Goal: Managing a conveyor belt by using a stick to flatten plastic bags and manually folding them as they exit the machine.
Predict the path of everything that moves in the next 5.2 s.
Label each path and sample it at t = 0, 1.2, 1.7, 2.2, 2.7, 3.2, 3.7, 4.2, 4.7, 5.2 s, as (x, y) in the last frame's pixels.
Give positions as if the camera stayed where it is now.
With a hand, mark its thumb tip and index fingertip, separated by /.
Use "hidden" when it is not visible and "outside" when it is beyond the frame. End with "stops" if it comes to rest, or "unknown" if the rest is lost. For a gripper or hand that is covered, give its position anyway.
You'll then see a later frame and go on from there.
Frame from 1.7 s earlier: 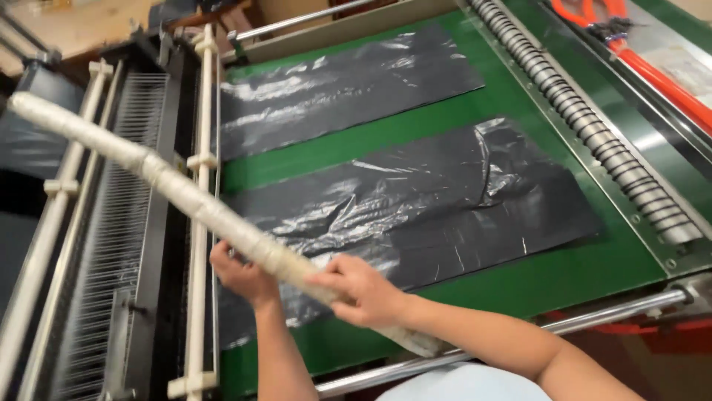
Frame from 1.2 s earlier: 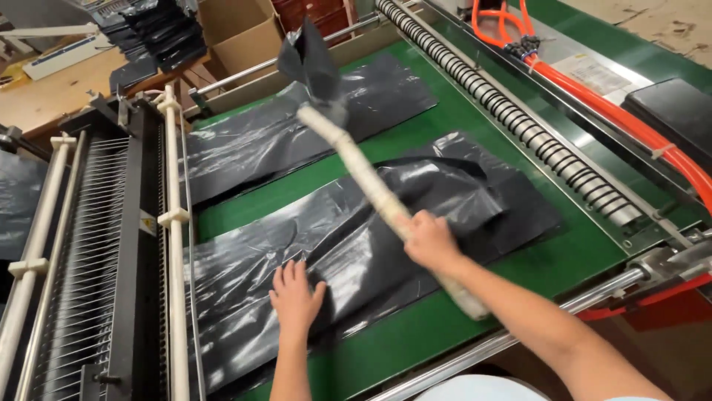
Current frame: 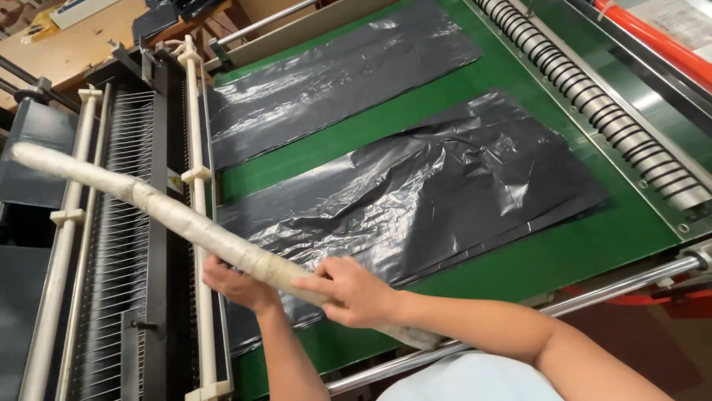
long white wrapped stick: (222, 243) (437, 142) (204, 241) (413, 161) (474, 144) (279, 203) (274, 215) (369, 162) (350, 186) (336, 172)
left hand: (240, 255)/(218, 253) (325, 242)/(305, 222) (235, 253)/(208, 250) (325, 244)/(303, 226) (357, 258)/(336, 233) (275, 236)/(251, 225) (270, 241)/(247, 228) (297, 238)/(279, 224) (284, 238)/(278, 226) (282, 237)/(282, 227)
right hand: (325, 303)/(292, 282) (457, 191)/(447, 163) (320, 305)/(285, 287) (440, 205)/(427, 184) (485, 189)/(477, 163) (357, 275)/(332, 248) (349, 271)/(324, 250) (401, 227)/(393, 195) (389, 241)/(377, 213) (389, 240)/(373, 214)

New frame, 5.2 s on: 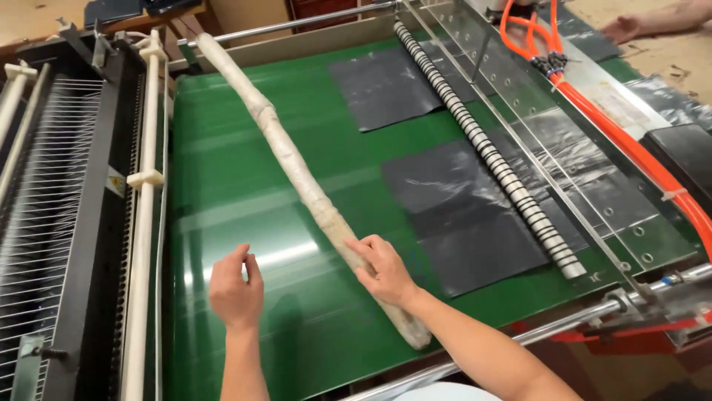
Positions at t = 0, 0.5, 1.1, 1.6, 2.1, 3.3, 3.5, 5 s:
long white wrapped stick: (311, 195) (227, 216) (357, 200) (441, 167) (424, 181) (397, 198) (440, 180) (412, 189)
black plastic bag: hidden (177, 300) (346, 244) (347, 247) (356, 244) (344, 252) (353, 250) (349, 248)
left hand: (246, 257)/(248, 248) (222, 263)/(208, 251) (302, 276)/(292, 256) (340, 302)/(331, 281) (340, 301)/(331, 284) (310, 279)/(295, 256) (326, 289)/(311, 261) (311, 281)/(291, 254)
right hand: (358, 268)/(345, 241) (311, 299)/(288, 272) (383, 242)/(371, 221) (450, 214)/(446, 186) (435, 222)/(433, 191) (415, 235)/(409, 216) (448, 222)/(442, 199) (429, 232)/(419, 208)

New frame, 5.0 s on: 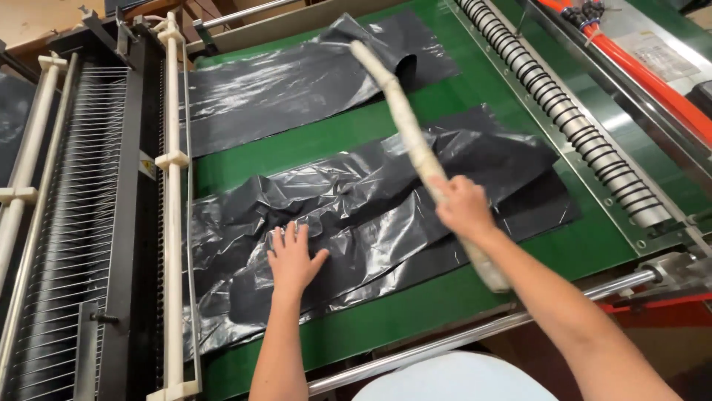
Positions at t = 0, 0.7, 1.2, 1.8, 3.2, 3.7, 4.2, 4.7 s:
long white wrapped stick: (425, 162) (409, 143) (373, 166) (454, 148) (393, 167) (515, 122) (539, 139) (269, 168)
black plastic bag: (362, 223) (368, 223) (389, 206) (369, 217) (371, 226) (349, 224) (348, 231) (403, 205)
left hand: (325, 255)/(306, 229) (427, 188)/(417, 167) (496, 196)/(501, 165) (426, 204)/(398, 180) (325, 213)/(303, 207) (464, 230)/(487, 190) (471, 190)/(471, 193) (337, 189)/(321, 183)
right hand: (443, 205)/(433, 181) (456, 223)/(449, 192) (453, 223)/(437, 191) (484, 190)/(471, 167) (429, 209)/(412, 189) (526, 158)/(519, 120) (555, 186)/(559, 141) (599, 361)/(558, 353)

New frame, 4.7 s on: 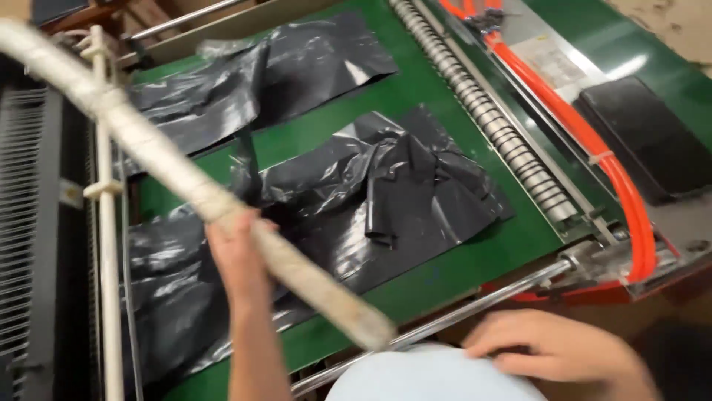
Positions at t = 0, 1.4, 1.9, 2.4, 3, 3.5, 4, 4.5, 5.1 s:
long white wrapped stick: (200, 189) (155, 256) (202, 234) (218, 160) stops
black plastic bag: (317, 223) (317, 223) (318, 228) (326, 189) (345, 184) (360, 163) (362, 182) (355, 159) (353, 164)
left hand: (250, 214)/(236, 208) (187, 254)/(162, 248) (230, 247)/(198, 243) (348, 134)/(333, 119) (401, 122)/(387, 128) (420, 145)/(418, 142) (415, 123)/(413, 121) (402, 125)/(395, 132) (411, 141)/(395, 150)
right hand: (493, 363)/(465, 356) outside/(704, 316) (370, 215)/(361, 206) (443, 196)/(408, 189) (467, 172)/(482, 173) (462, 164)/(470, 163) (487, 184)/(505, 170) (445, 190)/(448, 170) (459, 189)/(450, 165)

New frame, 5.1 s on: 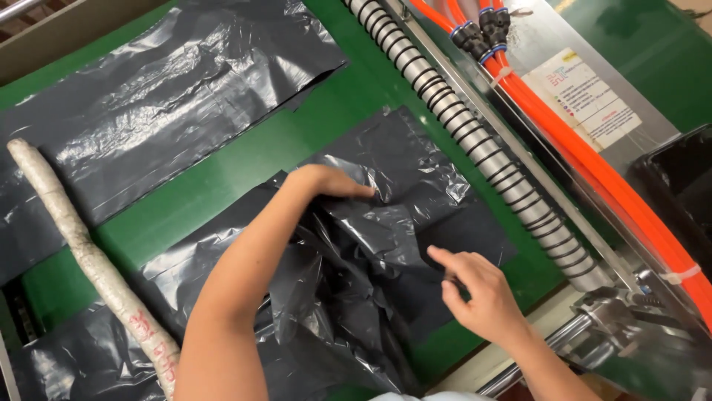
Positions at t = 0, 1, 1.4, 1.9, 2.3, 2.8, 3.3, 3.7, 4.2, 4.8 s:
left hand: (372, 194)/(352, 198) (334, 175)/(342, 155) (348, 156)/(346, 153) (346, 153)/(347, 139) (384, 225)/(367, 190) (381, 220)/(386, 190) (417, 168)/(429, 143) (352, 193)/(343, 182) (358, 212)/(360, 203) (348, 128)/(338, 113)
right hand: (447, 277)/(433, 252) (440, 251)/(438, 224) (455, 203)/(467, 180) (463, 213)/(471, 207) (488, 236)/(488, 226) (445, 274)/(459, 265) (404, 301)/(404, 275) (375, 264)/(379, 241) (415, 248)/(425, 230) (413, 246)/(423, 218)

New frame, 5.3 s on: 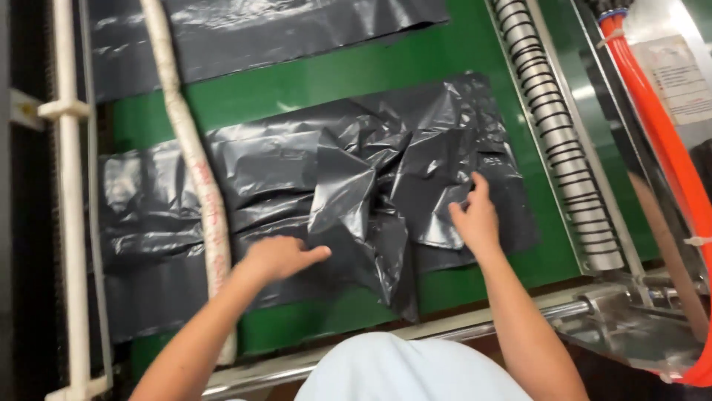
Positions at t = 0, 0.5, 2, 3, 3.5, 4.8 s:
left hand: (334, 251)/(300, 263) (336, 220)/(320, 218) (377, 115)/(374, 109) (363, 202)/(349, 173) (353, 176)/(347, 155) (349, 26)/(336, 20)
right hand: (455, 208)/(477, 179) (504, 222)/(498, 191) (471, 175)/(466, 147) (424, 228)/(438, 194) (408, 141)/(422, 120) outside

